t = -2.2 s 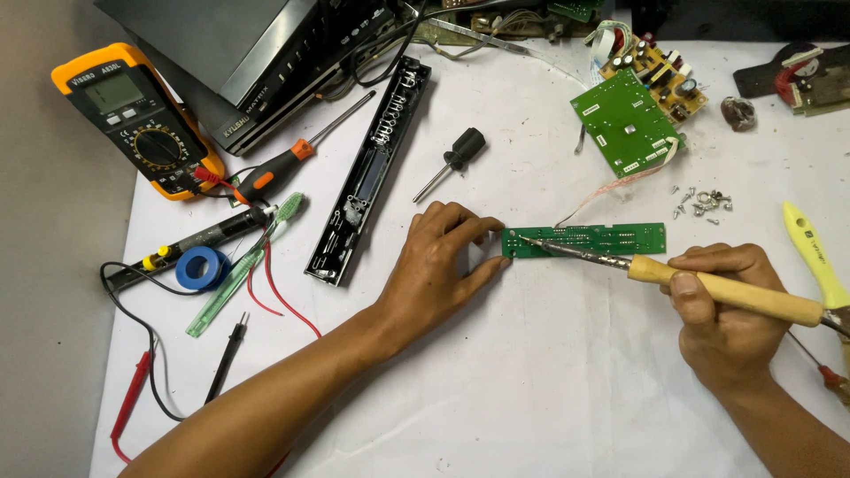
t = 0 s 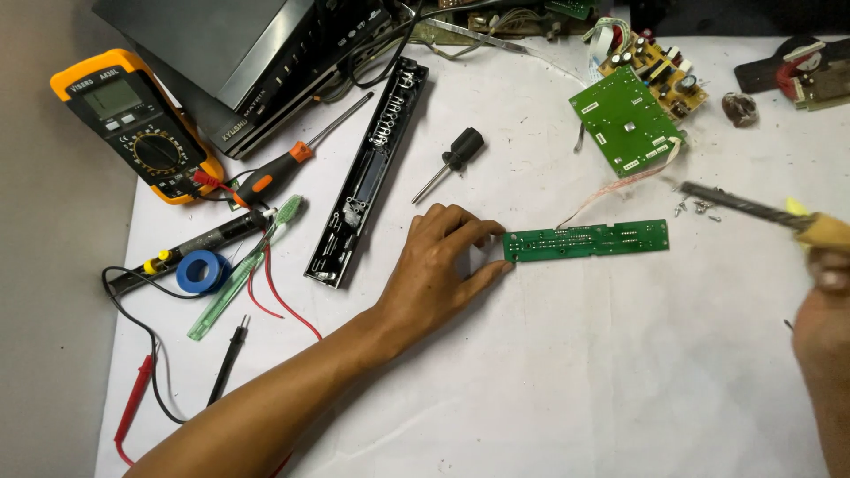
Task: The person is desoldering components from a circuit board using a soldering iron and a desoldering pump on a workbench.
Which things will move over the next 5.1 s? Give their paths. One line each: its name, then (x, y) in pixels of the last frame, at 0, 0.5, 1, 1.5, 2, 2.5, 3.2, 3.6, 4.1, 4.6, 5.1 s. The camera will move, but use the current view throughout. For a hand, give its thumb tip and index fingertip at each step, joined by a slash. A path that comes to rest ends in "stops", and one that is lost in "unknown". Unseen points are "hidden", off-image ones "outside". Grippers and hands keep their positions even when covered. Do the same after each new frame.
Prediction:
soldering iron with wooden handle: (813, 230) (710, 270) (708, 270) (701, 271) (709, 261) (696, 265) stops
right hand: (837, 267)/(829, 275) (735, 262)/(744, 261) (732, 265)/(740, 262) (725, 269)/(730, 259) (745, 257)/(740, 255) (716, 260)/(720, 257) stops

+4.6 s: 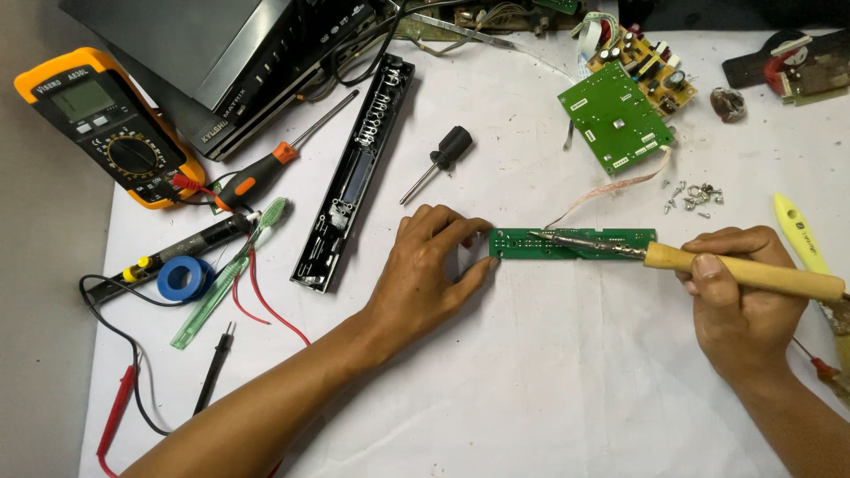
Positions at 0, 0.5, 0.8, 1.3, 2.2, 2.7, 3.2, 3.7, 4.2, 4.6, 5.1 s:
soldering iron with wooden handle: (683, 262) (681, 262) (680, 262) (692, 252) (761, 218) (811, 214) (808, 213) (774, 225) (764, 226) (765, 227) (770, 231)
long narrow green circuit board: (572, 243) (572, 244) (572, 244) (573, 244) (550, 246) stops
left hand: (492, 259)/(491, 233) (492, 259)/(492, 232) (493, 259)/(491, 233) (493, 260)/(491, 234) (466, 262)/(466, 240) (471, 264)/(470, 230) (469, 264)/(470, 228) (482, 268)/(477, 222) (480, 266)/(477, 232) stops
right hand: (705, 255)/(704, 252) (700, 255)/(701, 252) (702, 254)/(701, 251) (718, 248)/(718, 250) (829, 222)/(798, 222) outside/(842, 227) outside/(842, 224) (838, 213)/(805, 232) (829, 217)/(799, 235) (828, 217)/(796, 234) (827, 223)/(805, 237)

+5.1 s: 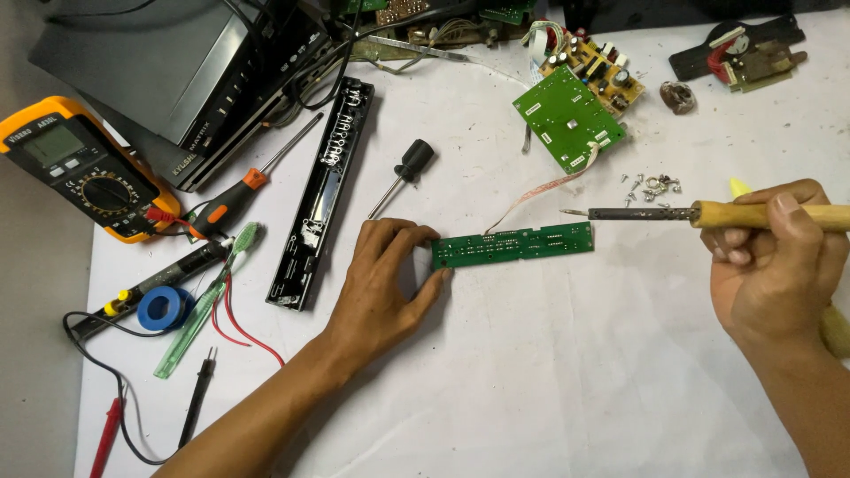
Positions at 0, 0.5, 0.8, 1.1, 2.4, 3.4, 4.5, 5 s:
long narrow green circuit board: (513, 244) (511, 246) (511, 246) (511, 246) (510, 244) (492, 223) stops
left hand: (443, 268)/(438, 238) (443, 268)/(436, 240) (442, 269)/(436, 240) (442, 268)/(435, 243) (444, 267)/(435, 242) (421, 240)/(421, 248) stops
right hand: (775, 203)/(758, 218) (784, 202)/(766, 215) (779, 203)/(762, 218) (778, 205)/(760, 217) (789, 205)/(764, 215) stops

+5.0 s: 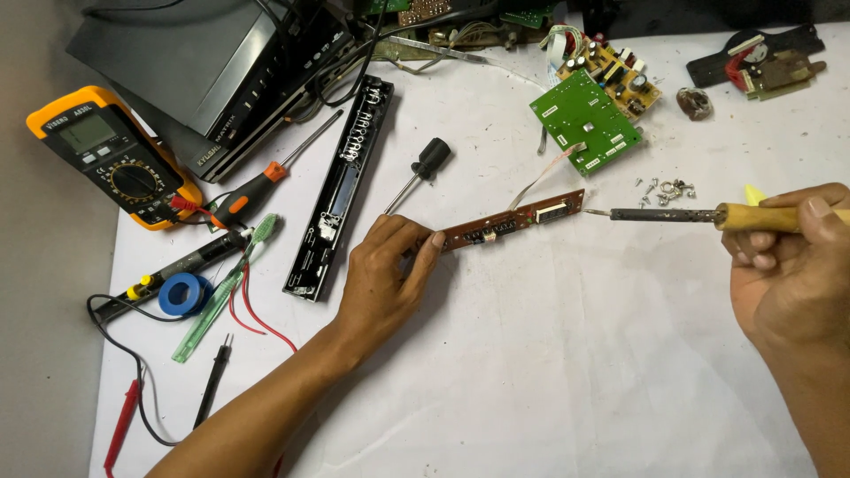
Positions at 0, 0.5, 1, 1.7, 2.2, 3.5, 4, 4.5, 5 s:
soldering iron with wooden handle: (746, 218) (750, 218) (747, 221) (747, 220) (746, 220) (796, 211) (849, 195) (839, 197) (836, 199)
long narrow green circuit board: (507, 222) (510, 223) (513, 228) (511, 228) (510, 227) (502, 234) (499, 267) (507, 248) (509, 257)
left hand: (439, 236)/(436, 249) (421, 231)/(434, 211) (448, 246)/(451, 222) (447, 248)/(448, 230) (448, 248)/(454, 232) (476, 250)/(505, 222) (487, 242)/(510, 255) (498, 230)/(521, 211) (484, 265)/(486, 231)
right hand: (805, 208)/(782, 218) (812, 211)/(785, 220) (810, 210)/(782, 223) (805, 212)/(782, 223) (804, 212)/(778, 223) outside/(832, 220) outside outside outside

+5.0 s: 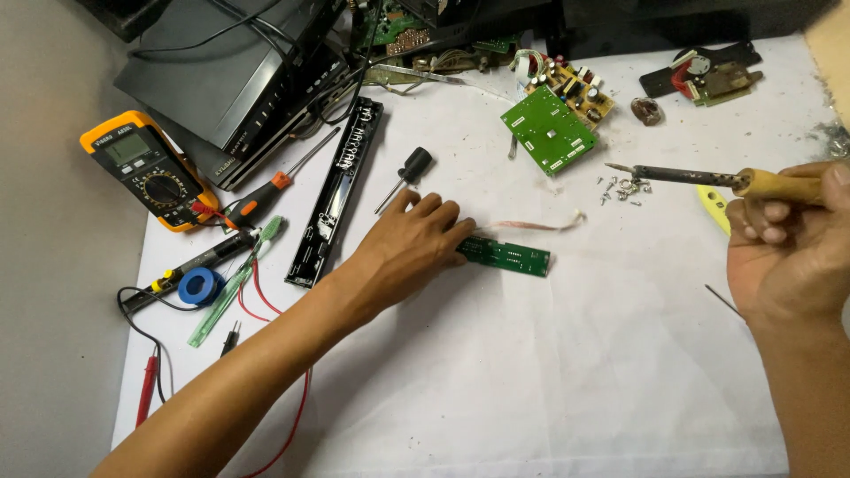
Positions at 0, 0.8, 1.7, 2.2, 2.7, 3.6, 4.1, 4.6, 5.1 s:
soldering iron with wooden handle: (760, 183) (741, 191) hidden hidden (745, 190) (734, 197) (733, 194) (691, 210) (666, 227)
long narrow green circuit board: (486, 251) (468, 260) (457, 260) stops
black and yellow desoldering pump: (186, 271) (186, 271) (186, 271) (199, 265) (145, 210) (95, 194) (295, 262) (432, 297) (360, 197)
left hand: (464, 259)/(465, 228) (460, 278)/(474, 247) (203, 204)/(200, 205) (224, 254)/(228, 237) (162, 236)/(151, 201) (101, 223)/(74, 205) (300, 281)/(272, 222) (431, 307)/(466, 313) (363, 207)/(404, 221)
right hand: (828, 175)/(792, 191) (800, 188)/(775, 193) unknown

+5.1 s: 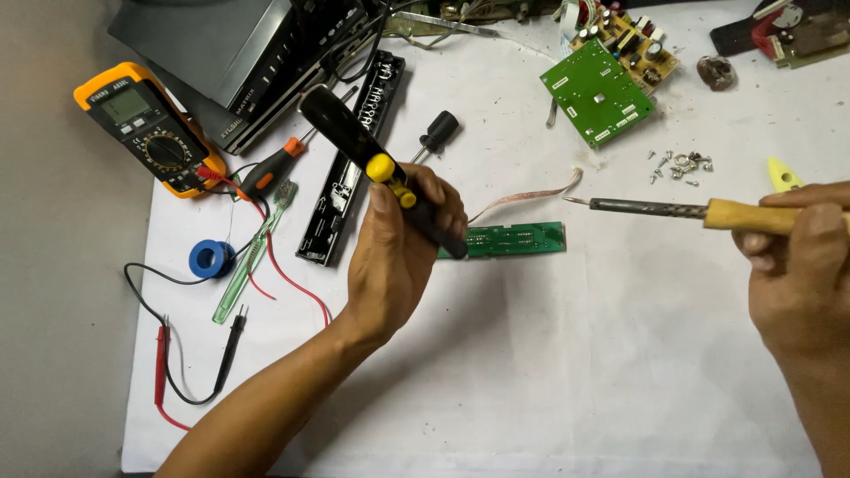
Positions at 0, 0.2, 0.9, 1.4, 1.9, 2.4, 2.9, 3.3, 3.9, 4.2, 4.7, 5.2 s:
soldering iron with wooden handle: (733, 215) (693, 228) (674, 184) (663, 194) (657, 191) (657, 192) (653, 191) (655, 191) (653, 191) (653, 193) (651, 200) (718, 176)
black and yellow desoldering pump: (382, 173) (375, 150) (381, 173) (389, 185) (388, 182) (392, 178) (422, 193) (465, 204) (478, 214) (480, 214) (500, 224) (364, 139)
left hand: (387, 185)/(433, 202) (381, 172)/(428, 166) (401, 184)/(415, 179) (416, 203)/(430, 180) (415, 201)/(434, 175) (418, 201)/(437, 167) (460, 215)/(459, 177) (499, 229)/(503, 191) (502, 237)/(514, 195) (506, 236)/(513, 197) (510, 234)/(529, 214) (423, 179)/(386, 103)
right hand: (823, 210)/(769, 219) (781, 235)/(738, 209) (747, 154)/(705, 168) (732, 165)/(694, 173) (724, 162)/(687, 173) (722, 161)/(686, 173) (716, 164)/(681, 172) (716, 164)/(681, 172) (712, 164)/(676, 174) (712, 165)/(678, 174) (713, 174)/(675, 178) (785, 153)/(754, 158)

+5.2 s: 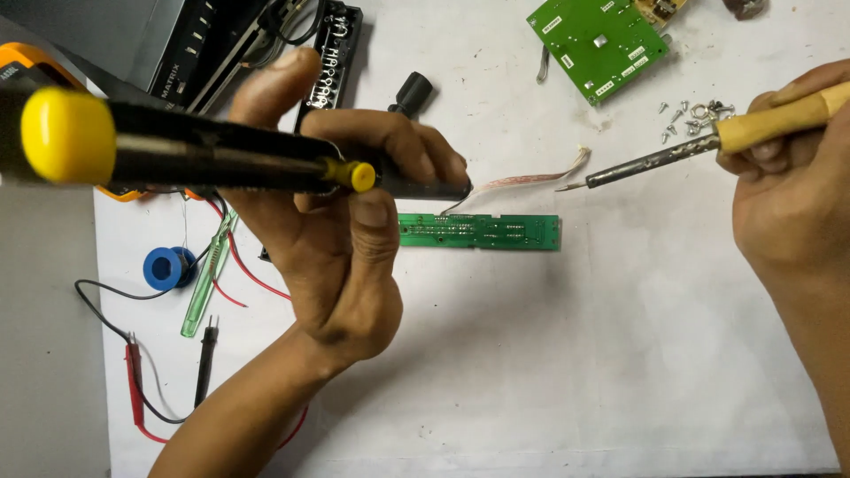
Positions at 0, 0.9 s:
soldering iron with wooden handle: (744, 130) (689, 158)
black and yellow desoldering pump: (252, 159) (175, 150)
left hand: (368, 192)/(305, 86) (186, 175)/(252, 202)
right hand: (830, 97)/(790, 105) (793, 110)/(731, 132)

